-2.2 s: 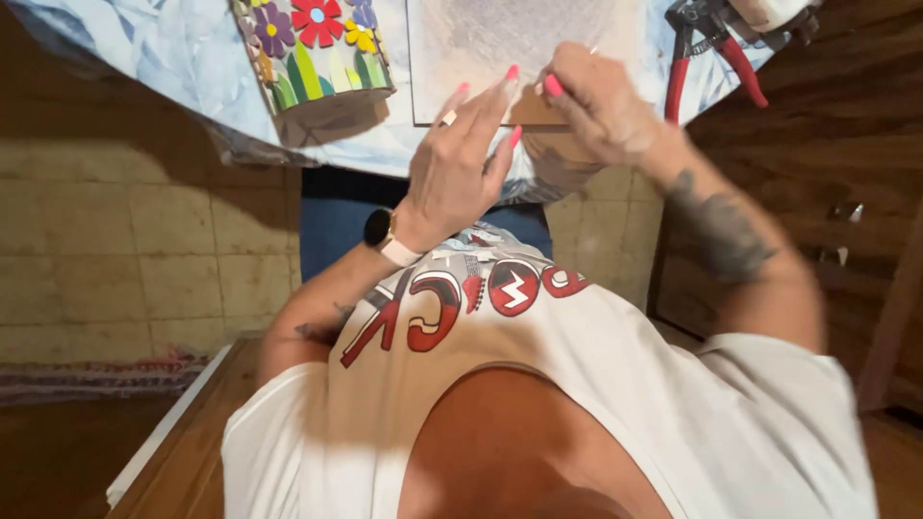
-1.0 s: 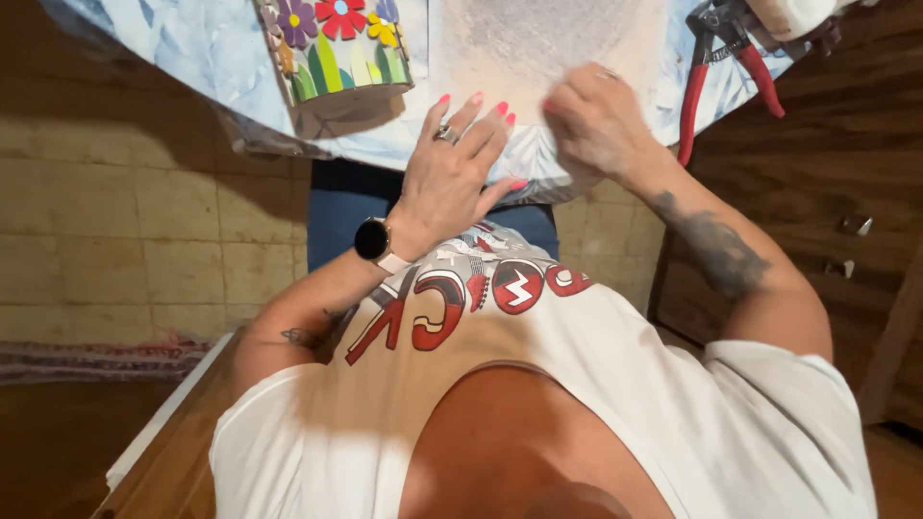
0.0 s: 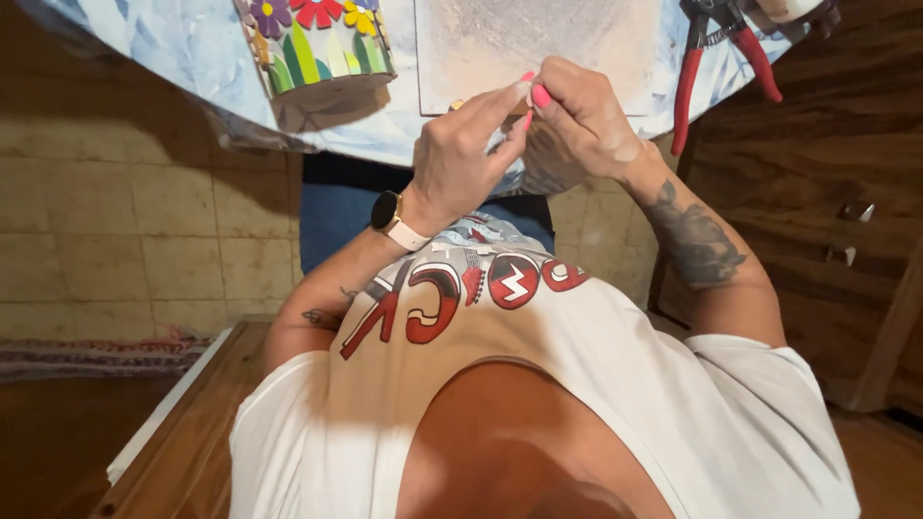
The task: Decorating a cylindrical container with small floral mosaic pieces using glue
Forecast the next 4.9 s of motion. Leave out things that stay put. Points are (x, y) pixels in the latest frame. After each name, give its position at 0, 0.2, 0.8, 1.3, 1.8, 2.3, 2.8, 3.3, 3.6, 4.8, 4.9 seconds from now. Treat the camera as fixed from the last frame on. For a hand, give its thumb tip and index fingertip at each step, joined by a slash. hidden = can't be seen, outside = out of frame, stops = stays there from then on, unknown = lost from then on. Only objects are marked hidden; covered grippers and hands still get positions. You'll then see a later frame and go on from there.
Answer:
left hand: (520, 116)/(528, 80) (519, 113)/(524, 88) (532, 167)/(520, 101) (536, 183)/(516, 99) (526, 188)/(512, 105) (523, 193)/(508, 111) (523, 191)/(510, 108) (520, 194)/(514, 107) (523, 188)/(510, 103) (536, 187)/(524, 98) (535, 189)/(523, 96)
right hand: (537, 92)/(545, 114) (536, 93)/(541, 117) (567, 97)/(590, 115) (515, 58)/(518, 63) (495, 48)/(511, 55) (468, 40)/(484, 45) (470, 33)/(482, 41) (461, 20)/(474, 23) (594, 97)/(601, 98) outside (528, 67)/(552, 65)

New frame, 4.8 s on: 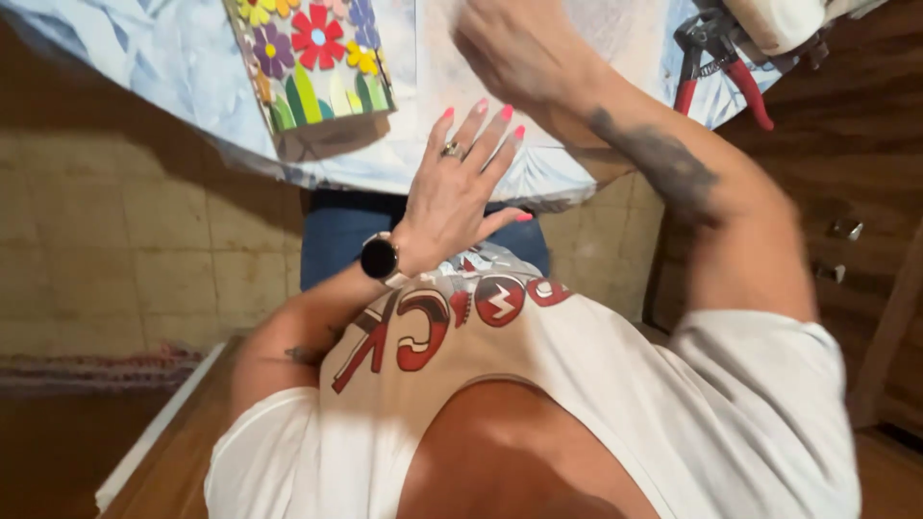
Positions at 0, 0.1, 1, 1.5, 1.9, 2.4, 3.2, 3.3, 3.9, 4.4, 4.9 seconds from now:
small pale pink mosaic petal: hidden hidden (550, 127) (552, 126) (554, 126) (549, 102) (561, 109) (561, 110) (571, 116) (593, 124) (595, 131)
white glue bottle with dark nozzle: (779, 20) (779, 20) (779, 20) (779, 20) (779, 20) (779, 20) (779, 20) (779, 20) (816, 58) (851, 95) (829, 90)
left hand: (530, 212)/(518, 127) (529, 214)/(517, 124) (536, 140)/(541, 109) (536, 139)/(540, 113) (533, 141)/(534, 117) (541, 119)/(546, 105) (560, 104)/(561, 104) (562, 102)/(563, 104) (571, 126)/(558, 117) (587, 123)/(568, 125) (593, 126)/(573, 136)
right hand: (471, 28)/(483, 29) (522, 96)/(546, 94) (567, 122)/(558, 146) (572, 122)/(562, 147) (576, 120)/(563, 147) (571, 102)/(554, 116) (573, 87)/(569, 98) (575, 89)/(570, 99) (726, 7)/(765, 49) (891, 136)/outside (841, 129)/(855, 35)

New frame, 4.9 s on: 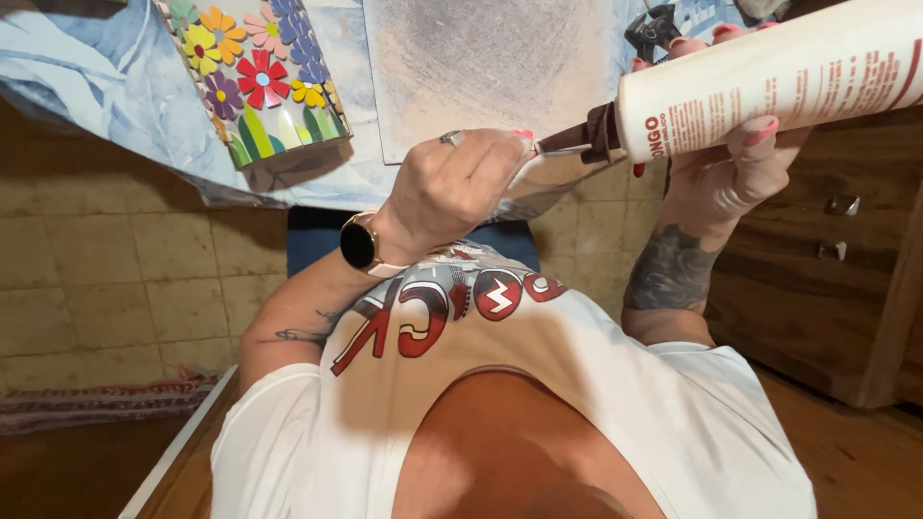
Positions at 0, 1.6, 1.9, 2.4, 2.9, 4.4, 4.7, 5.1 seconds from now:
small pale pink mosaic petal: (531, 147) (521, 129) (519, 114) (441, 100) outside (245, 11) (250, 14) outside
white glue bottle with dark nozzle: (772, 82) hidden outside stops
cylindrical container with flower mosaic: (260, 69) (260, 69) (260, 69) (260, 69) (260, 69) (252, 56) (254, 55) (252, 49)
left hand: (527, 143)/(512, 153) (517, 130)/(515, 133) (506, 120)/(508, 124) (416, 119)/(456, 122) (195, 104)/(213, 60) (188, 44)/outside (186, 45)/(180, 3) (191, 34)/outside

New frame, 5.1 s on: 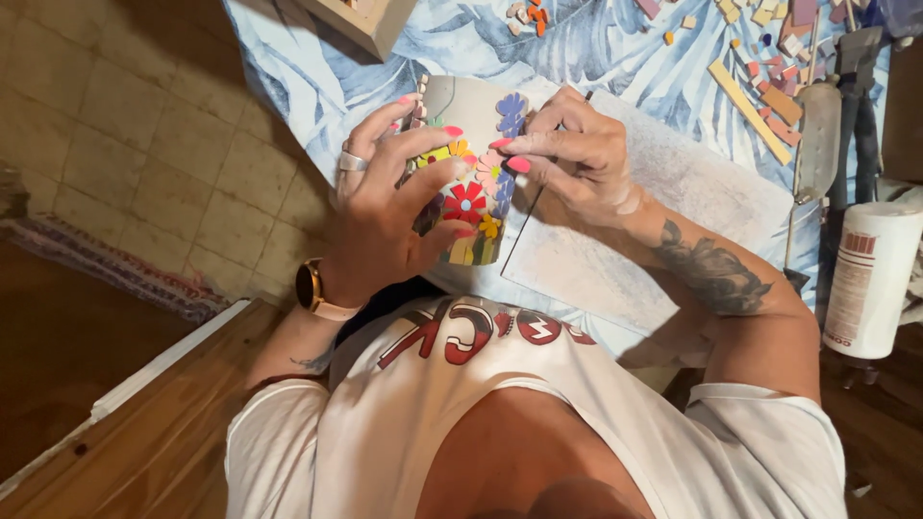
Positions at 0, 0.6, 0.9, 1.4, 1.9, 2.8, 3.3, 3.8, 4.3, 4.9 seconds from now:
small pale pink mosaic petal: (496, 156) (500, 159) (502, 160) (502, 151) (500, 152) (513, 167) stops
left hand: (469, 230)/(460, 168) (481, 235)/(474, 167) (480, 232)/(473, 165) (484, 228)/(471, 158) (496, 227)/(488, 164) (503, 236)/(499, 150) (509, 241)/(510, 159) (512, 242)/(508, 160) (515, 248)/(512, 161) (515, 240)/(516, 163)
right hand: (521, 158)/(508, 142) (513, 170)/(514, 146) (511, 171)/(521, 157) (514, 160)/(513, 140) (509, 151)/(511, 141) (532, 174)/(520, 158) (534, 181)/(522, 166) (536, 183)/(525, 164) (531, 193)/(524, 169) (526, 192)/(524, 168)

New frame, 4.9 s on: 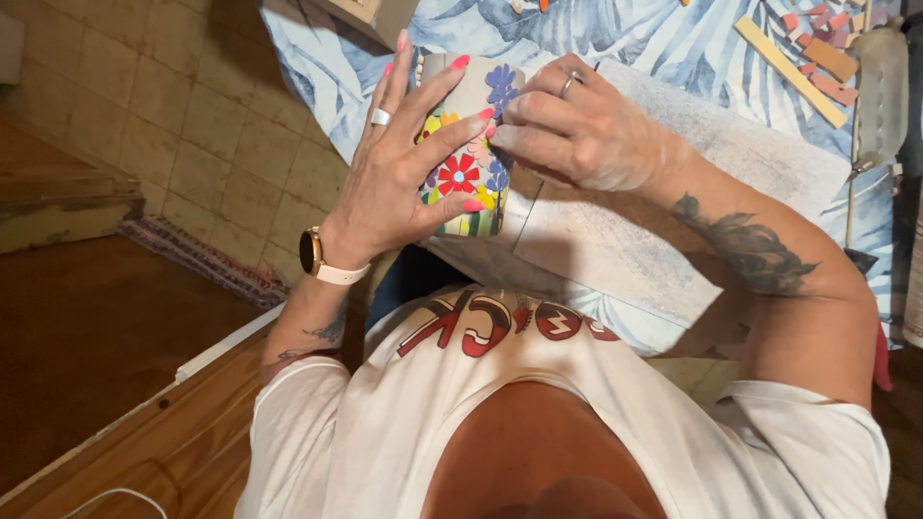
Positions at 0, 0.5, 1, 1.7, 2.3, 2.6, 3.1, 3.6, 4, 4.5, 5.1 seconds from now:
small pale pink mosaic petal: (487, 134) (486, 137) (486, 140) (484, 139) (495, 138) (495, 132) (494, 132) (496, 132) (496, 130) (498, 136) (519, 94)
left hand: (486, 198)/(487, 124) (485, 208)/(485, 125) (481, 210)/(482, 115) (484, 214)/(482, 123) (485, 219)/(485, 120) (484, 218)/(478, 104) (484, 221)/(477, 106) unknown
right hand: (502, 154)/(500, 130) (506, 162)/(499, 136) (512, 160)/(497, 136) (498, 155)/(494, 134) (519, 147)/(508, 131) (503, 145)/(505, 117) (499, 138)/(501, 117) (500, 140)/(507, 121) (509, 138)/(510, 118) (501, 137)/(513, 131) (520, 100)/(532, 90)

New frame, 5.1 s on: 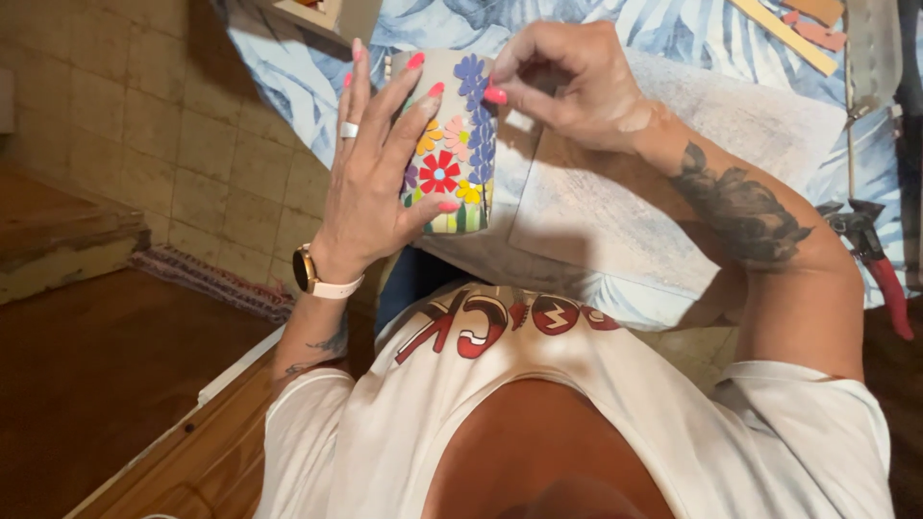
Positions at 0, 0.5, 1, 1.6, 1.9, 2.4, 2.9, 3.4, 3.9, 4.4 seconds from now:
small pale pink mosaic petal: (489, 84) (505, 138) (518, 181) (559, 199) (581, 209) (577, 209) (571, 265) (555, 282) (555, 285) (554, 291)
left hand: (453, 211)/(434, 98) (413, 253)/(393, 137) (383, 309)/(365, 193) (508, 326)/(508, 288) (535, 329)/(534, 289) (543, 330)/(542, 293) (571, 311)/(570, 283) (554, 313)/(560, 297) stops
right hand: (491, 90)/(501, 78) (514, 180)/(523, 152) (519, 189)/(536, 181) (590, 240)/(567, 248) (581, 216)/(563, 228) (579, 215)/(563, 229) (569, 254)/(549, 266) (553, 270)/(534, 275) (556, 270)/(537, 281) (556, 277)/(537, 285)

